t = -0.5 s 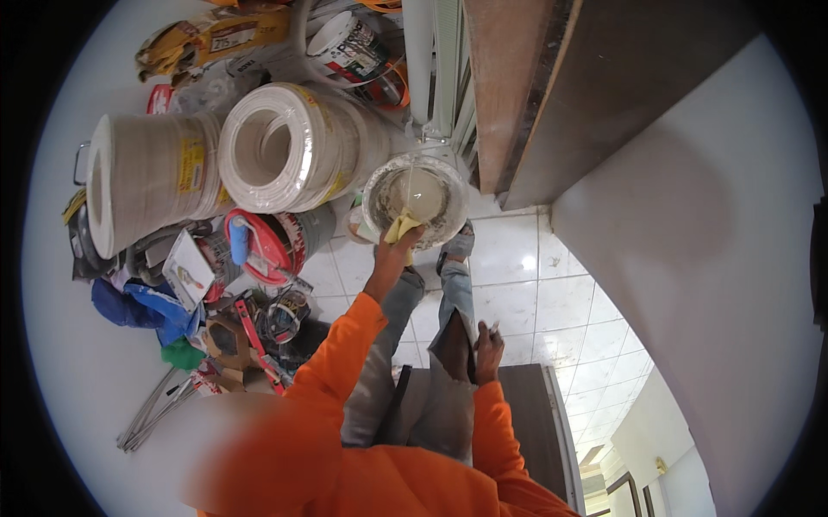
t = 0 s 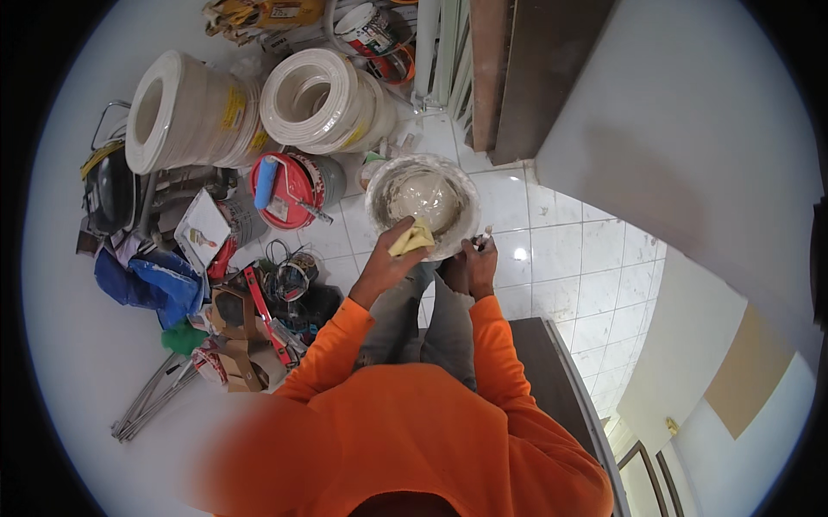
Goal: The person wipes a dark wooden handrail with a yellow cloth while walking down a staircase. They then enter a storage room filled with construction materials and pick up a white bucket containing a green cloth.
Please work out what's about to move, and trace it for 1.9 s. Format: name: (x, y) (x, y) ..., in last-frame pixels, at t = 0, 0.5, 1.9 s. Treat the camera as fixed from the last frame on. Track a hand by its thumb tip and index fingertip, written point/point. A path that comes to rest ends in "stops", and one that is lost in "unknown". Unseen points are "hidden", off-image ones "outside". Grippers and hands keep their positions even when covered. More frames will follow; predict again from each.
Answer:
white plaster-stained bucket: (422, 204) (510, 315) (767, 272)
yellow cloth: (413, 237) (511, 363) (765, 278)
small dark hand tool: (481, 242) (528, 321) (732, 292)
left hand: (425, 251)/(420, 228) (514, 387)/(523, 353) (764, 296)/(763, 277)
right hand: (465, 242)/(472, 244) (516, 316)/(521, 317) (729, 286)/(729, 293)

